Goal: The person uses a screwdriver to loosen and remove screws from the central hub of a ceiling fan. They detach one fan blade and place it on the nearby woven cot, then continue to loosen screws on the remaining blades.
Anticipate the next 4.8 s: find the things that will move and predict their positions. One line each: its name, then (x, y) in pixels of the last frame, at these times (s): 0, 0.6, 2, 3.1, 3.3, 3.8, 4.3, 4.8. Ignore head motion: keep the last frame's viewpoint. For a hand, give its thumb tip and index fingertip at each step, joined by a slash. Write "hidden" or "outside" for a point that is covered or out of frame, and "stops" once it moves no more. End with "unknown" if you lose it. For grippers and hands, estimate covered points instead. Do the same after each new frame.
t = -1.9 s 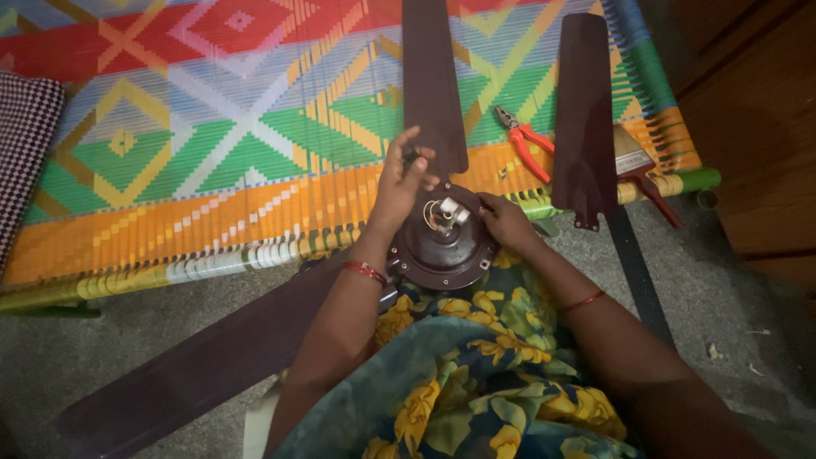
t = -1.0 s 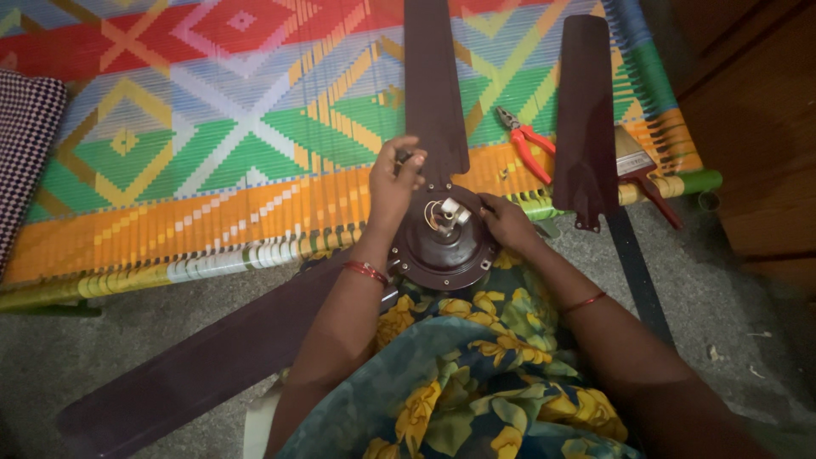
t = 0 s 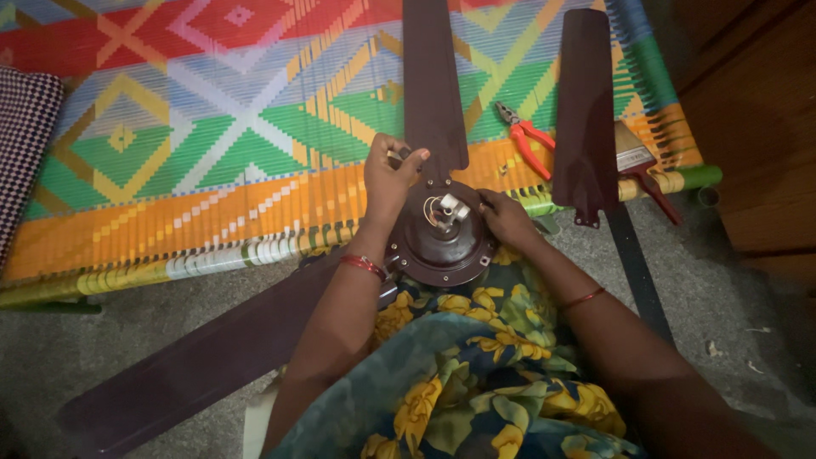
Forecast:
black-handled screwdriver: (404, 156) (414, 162) (420, 165) (415, 159) (414, 159) (405, 159) (412, 161) (401, 162)
left hand: (425, 151)/(404, 150) (418, 155)/(424, 157) (429, 160)/(438, 144) (418, 152)/(427, 135) (416, 151)/(428, 137) (423, 155)/(410, 147) (407, 151)/(414, 146) (411, 153)/(399, 161)

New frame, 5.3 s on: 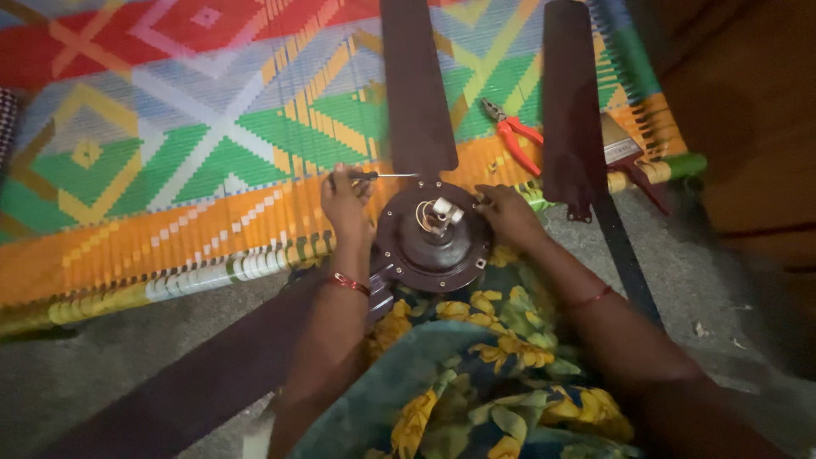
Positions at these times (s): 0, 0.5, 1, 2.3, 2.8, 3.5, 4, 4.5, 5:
left hand: (337, 165)/(348, 169) (326, 177)/(333, 174) (331, 168)/(339, 169) (338, 162)/(349, 162) (341, 160)/(350, 161) (345, 160)/(352, 160) (348, 158)/(354, 159) stops
right hand: (478, 207)/(478, 187) (434, 180)/(431, 171) (426, 184)/(428, 179) (515, 164)/(516, 157) (507, 159)/(509, 153) (510, 155)/(508, 147) (446, 181)/(441, 169) (448, 179)/(443, 175) (441, 179)/(445, 175)

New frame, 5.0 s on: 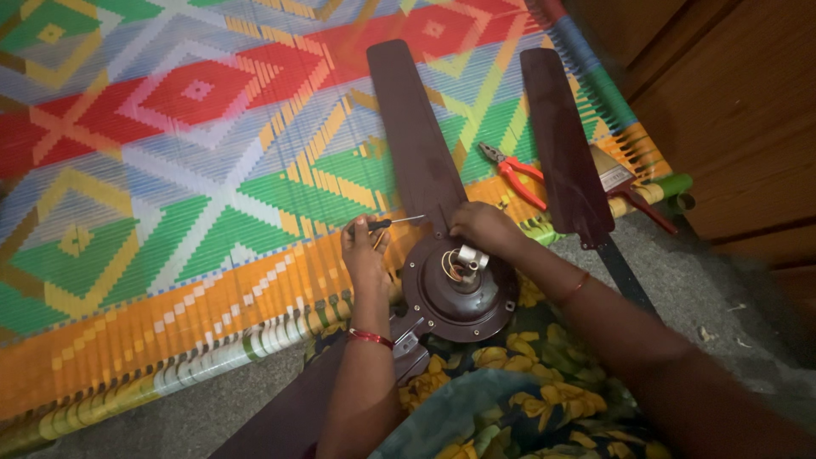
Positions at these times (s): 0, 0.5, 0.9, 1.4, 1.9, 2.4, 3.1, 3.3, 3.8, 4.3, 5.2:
right hand: (454, 234)/(457, 229) (454, 233)/(450, 231) (460, 228)/(446, 227) (457, 234)/(457, 230) (459, 234)/(450, 232) (456, 236)/(453, 231) (460, 236)/(450, 236) (464, 225)/(450, 221) (458, 235)/(452, 232) (506, 195)/(499, 192) (510, 213)/(509, 208)

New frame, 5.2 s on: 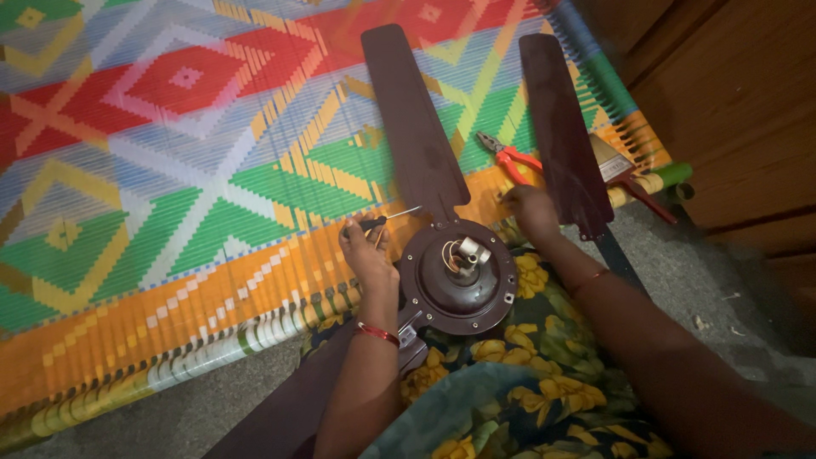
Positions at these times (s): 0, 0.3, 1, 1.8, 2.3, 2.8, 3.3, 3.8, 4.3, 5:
black-handled screwdriver: (384, 219) (385, 219) (386, 220) (387, 218) (384, 216) (385, 226) (510, 282) (554, 223) (551, 236) (538, 252)
brown fan blade: (413, 121) (413, 121) (417, 125) (584, 108) (569, 132) (577, 129) stops
left hand: (347, 221)/(356, 219) (348, 222)/(356, 219) (347, 224)/(358, 220) (349, 222)/(359, 217) (347, 220)/(357, 216) (352, 232)/(357, 224) (578, 288)/(565, 264) (596, 320)/(584, 295) (480, 375)/(471, 385) (458, 359)/(466, 371)
right hand: (508, 204)/(508, 199) (507, 204)/(507, 200) (467, 183)/(470, 180) (635, 174)/(626, 166) (611, 195)/(615, 190) (513, 253)/(511, 237) (528, 283)/(530, 221) (546, 246)/(555, 204) (540, 256)/(547, 203) (529, 252)/(542, 214)

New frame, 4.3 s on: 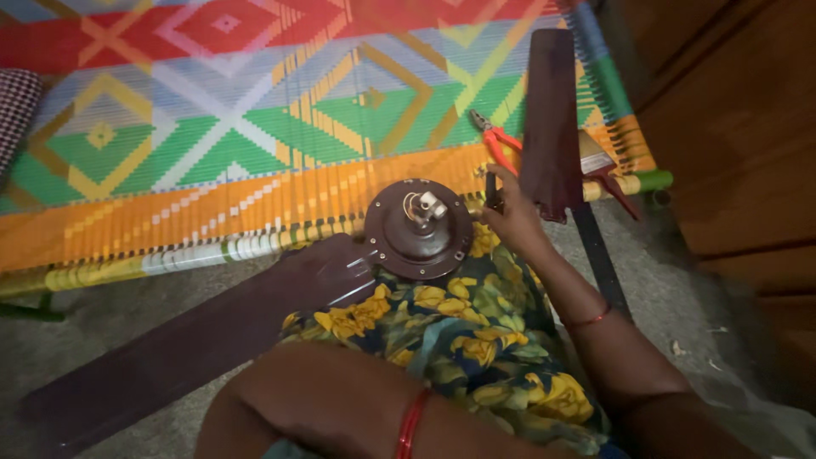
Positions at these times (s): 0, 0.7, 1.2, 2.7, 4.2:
black-handled screwdriver: (491, 195) (480, 211) (475, 213) (495, 202) (501, 191)
ceiling fan motor hub with blade: (420, 231) (420, 231) (420, 231) (423, 228) (448, 221)
left hand: (377, 274)/(372, 287) (362, 258)/(371, 274) (350, 270)/(359, 280) (387, 230)/(387, 218) (373, 217)/(367, 222)
right hand: (478, 212)/(493, 165) (472, 209)/(490, 177) (477, 201)/(495, 186) (525, 178)/(530, 177) (511, 182)/(534, 152)

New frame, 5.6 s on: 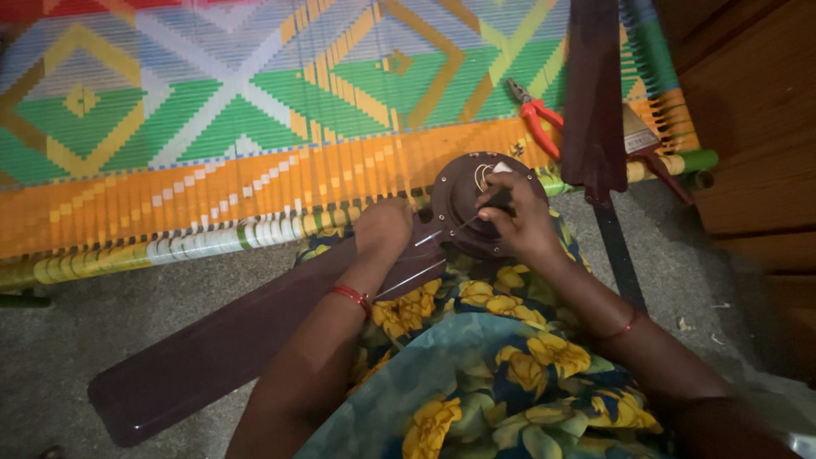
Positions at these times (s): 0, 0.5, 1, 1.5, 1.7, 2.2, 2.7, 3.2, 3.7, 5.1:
black-handled screwdriver: (486, 207) (470, 201) (460, 208) (462, 206) (459, 207) (450, 217) (450, 217) (455, 226) (443, 224) (442, 218)
left hand: (411, 205)/(402, 213) (408, 208)/(401, 213) (408, 207)/(403, 211) (465, 223)/(468, 194) (462, 215)/(468, 194) (473, 224)/(460, 207) (475, 221)/(466, 212) (462, 225)/(473, 206) (473, 228)/(445, 217) (466, 226)/(460, 215)
right hand: (483, 211)/(492, 177) (485, 182)/(468, 186) (461, 190)/(465, 222) (463, 180)/(472, 135) (498, 168)/(505, 131) (538, 202)/(544, 180) (536, 202)/(538, 176) (536, 203)/(537, 177) (540, 193)/(540, 172) (538, 193)/(537, 171)

